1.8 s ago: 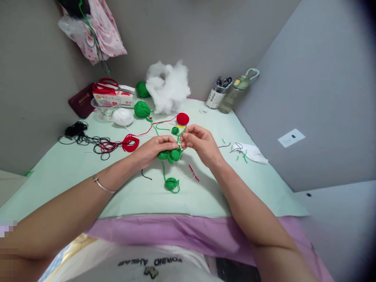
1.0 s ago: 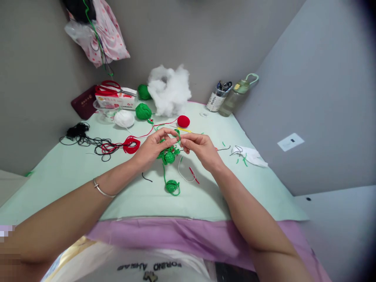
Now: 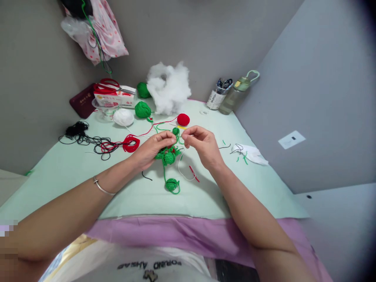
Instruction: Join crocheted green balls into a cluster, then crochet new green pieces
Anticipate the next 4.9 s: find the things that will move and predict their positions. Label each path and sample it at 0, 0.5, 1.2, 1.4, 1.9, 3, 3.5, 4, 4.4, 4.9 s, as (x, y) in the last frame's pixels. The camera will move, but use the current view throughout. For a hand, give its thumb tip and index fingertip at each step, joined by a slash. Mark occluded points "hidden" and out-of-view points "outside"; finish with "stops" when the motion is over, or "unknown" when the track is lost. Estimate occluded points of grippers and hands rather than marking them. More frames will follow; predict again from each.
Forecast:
green crocheted cluster with red and white trim: (169, 155) (172, 160) (172, 166) (174, 159) (171, 143) (173, 151) (175, 149) (177, 145) stops
metal yarn needle: (183, 136) (187, 130) (189, 128) (192, 128) (196, 127) (186, 133) (187, 129) (184, 135) (180, 139) (179, 139)
left hand: (178, 140)/(173, 143) (184, 145)/(180, 152) (185, 159)/(181, 161) (181, 153)/(184, 156) (173, 133)/(177, 135) (180, 145)/(180, 136) (178, 143)/(178, 136) (176, 135)/(172, 135) (174, 132)/(173, 137) (174, 132)/(172, 136)
right hand: (182, 135)/(185, 137) (187, 130)/(188, 136) (189, 128)/(194, 133) (193, 127)/(197, 132) (198, 126)/(199, 127) (188, 132)/(187, 134) (187, 130)/(188, 134) (183, 134)/(185, 138) (180, 138)/(181, 140) (182, 140)/(177, 141)

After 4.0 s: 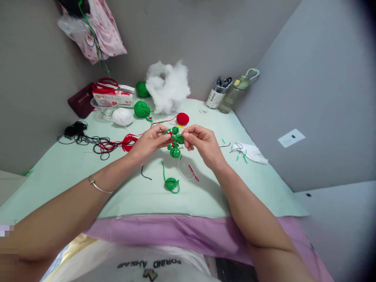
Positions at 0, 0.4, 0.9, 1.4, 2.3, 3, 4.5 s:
left hand: (175, 134)/(171, 134) (173, 131)/(172, 136) (173, 131)/(171, 135) (174, 133)/(172, 137) (176, 137)/(174, 139) (177, 138)/(174, 141) (178, 142)/(172, 146)
right hand: (182, 132)/(184, 136) (179, 137)/(179, 139) (181, 139)/(176, 140) (180, 140)/(177, 141) (177, 139)/(177, 141) (182, 138)/(177, 139) (175, 143)/(170, 147)

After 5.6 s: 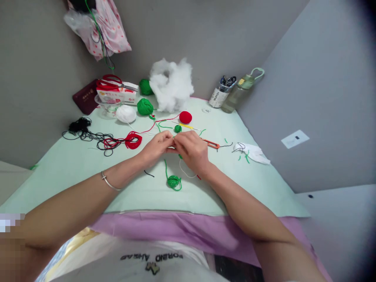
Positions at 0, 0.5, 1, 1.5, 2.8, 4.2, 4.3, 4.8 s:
green crocheted cluster with red and white trim: (176, 150) (181, 147) (183, 150) (178, 152) (181, 150) (177, 140) stops
metal yarn needle: hidden hidden hidden hidden (185, 129) (180, 139) stops
left hand: (182, 139)/(173, 142) (180, 138)/(174, 142) (176, 141)/(175, 140) (180, 139)/(172, 143) (182, 140)/(175, 144) (173, 131)/(169, 129) (174, 132)/(169, 130) (178, 134)/(174, 132)
right hand: (178, 139)/(174, 142) (179, 136)/(176, 140) (180, 133)/(180, 137) (178, 139)/(179, 141) (186, 128)/(188, 131) (183, 139)/(179, 141) (184, 140)/(179, 141) (180, 139)/(178, 141)

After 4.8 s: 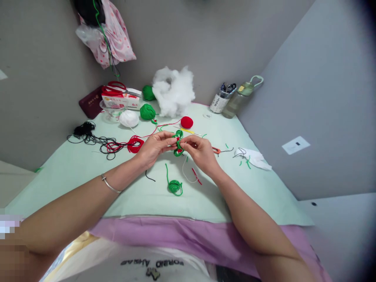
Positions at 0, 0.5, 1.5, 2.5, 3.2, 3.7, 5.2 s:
green crocheted cluster with red and white trim: (179, 146) (177, 148) (174, 155) (170, 157) (166, 153) (162, 144) (171, 152)
orange thread snips: (216, 150) (216, 150) (216, 150) (216, 150) (216, 150) (216, 150) (188, 144)
metal yarn needle: (180, 143) (183, 142) (190, 135) (190, 135) (190, 137) (180, 147) hidden
left hand: (179, 139)/(176, 137) (181, 141)/(179, 141) (181, 140)/(177, 146) (183, 145)/(178, 151) (181, 144)/(180, 144) (169, 129)/(166, 130) (178, 138)/(173, 139)
right hand: (181, 144)/(180, 146) (179, 148)/(179, 142) (190, 136)/(191, 137) (189, 133)/(192, 141) (189, 134)/(190, 142) (182, 146)/(180, 149) (183, 146)/(186, 154)

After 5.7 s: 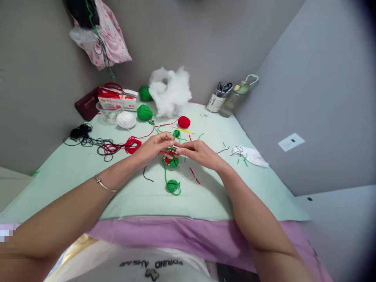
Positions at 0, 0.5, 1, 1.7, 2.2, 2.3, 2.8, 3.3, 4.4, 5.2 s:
small green ball with yarn tail: (172, 186) (172, 186) (172, 186) (172, 186) (172, 186) (172, 186) (173, 183) (177, 170) (179, 158) (179, 158)
orange thread snips: (182, 147) (182, 147) (184, 148) (220, 148) stops
metal yarn needle: hidden hidden hidden hidden (188, 139) (188, 139) (185, 137) (184, 137) (181, 136) (180, 135)
left hand: (177, 142)/(172, 143) (178, 141)/(172, 143) (177, 139)/(170, 141) (162, 129)/(158, 131) (171, 153)/(175, 152) (168, 167)/(173, 168) (176, 152)/(175, 154) (175, 142)/(175, 147) (174, 145)/(181, 136) (173, 144)/(181, 132)
right hand: (177, 149)/(179, 159) (177, 149)/(181, 160) (183, 147)/(188, 157) (185, 150)/(183, 153) (191, 144)/(186, 141) (191, 143)/(185, 137) (186, 138)/(187, 136) (183, 137)/(186, 139) (184, 134)/(183, 135) (181, 138)/(177, 140)

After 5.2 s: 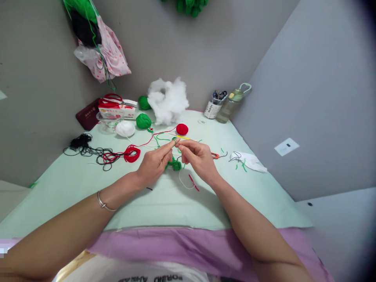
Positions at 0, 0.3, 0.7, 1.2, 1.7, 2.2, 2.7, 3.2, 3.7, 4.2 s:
left hand: (171, 152)/(179, 140) (170, 152)/(178, 139) (171, 153)/(178, 140) (171, 153)/(178, 140) (170, 153)/(177, 142) (170, 152)/(177, 142) (169, 154)/(178, 143) (169, 154)/(178, 144) (172, 149)/(173, 149) (175, 148)/(171, 148)

